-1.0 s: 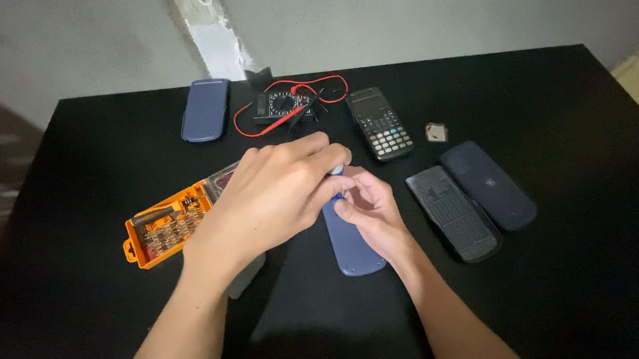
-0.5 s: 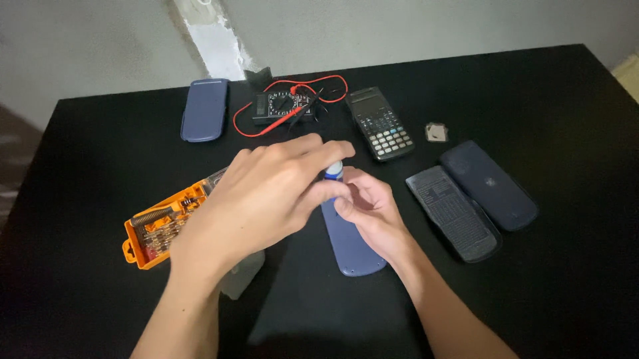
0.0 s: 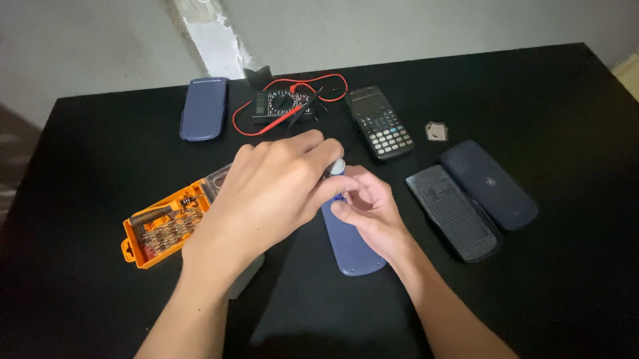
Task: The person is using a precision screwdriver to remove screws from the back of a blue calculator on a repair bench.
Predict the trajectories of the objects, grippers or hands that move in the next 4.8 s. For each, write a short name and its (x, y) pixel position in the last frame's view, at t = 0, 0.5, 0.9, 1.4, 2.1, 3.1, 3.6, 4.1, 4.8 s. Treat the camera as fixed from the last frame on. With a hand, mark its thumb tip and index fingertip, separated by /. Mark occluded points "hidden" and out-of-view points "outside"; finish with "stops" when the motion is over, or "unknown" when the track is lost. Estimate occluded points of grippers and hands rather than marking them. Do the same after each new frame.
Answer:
left hand: (358, 183)/(321, 172) (339, 175)/(333, 169) (361, 186)/(318, 179) (342, 184)/(328, 172) (343, 179)/(320, 176) (359, 185)/(315, 173) (338, 170)/(335, 171) (362, 189)/(314, 176) (362, 184)/(318, 171)
right hand: (335, 204)/(336, 187) (334, 199)/(328, 183) (334, 206)/(336, 197) (334, 204)/(334, 189) (343, 202)/(333, 192) (336, 204)/(339, 195) (338, 195)/(324, 182) (332, 205)/(337, 204) (333, 204)/(334, 184)

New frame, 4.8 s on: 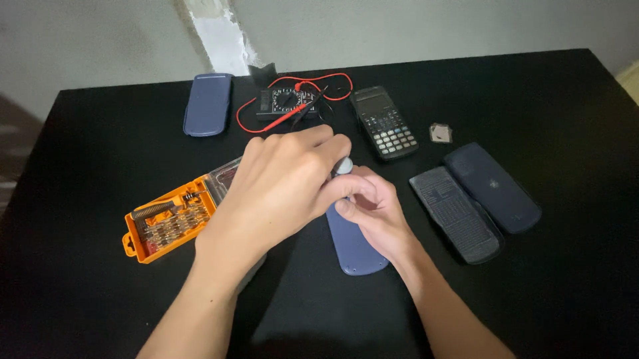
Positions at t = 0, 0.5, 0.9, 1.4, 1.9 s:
left hand: (371, 183)/(326, 169) (342, 172)/(340, 163) (355, 177)/(327, 160) (340, 176)/(336, 174) (361, 184)/(320, 173)

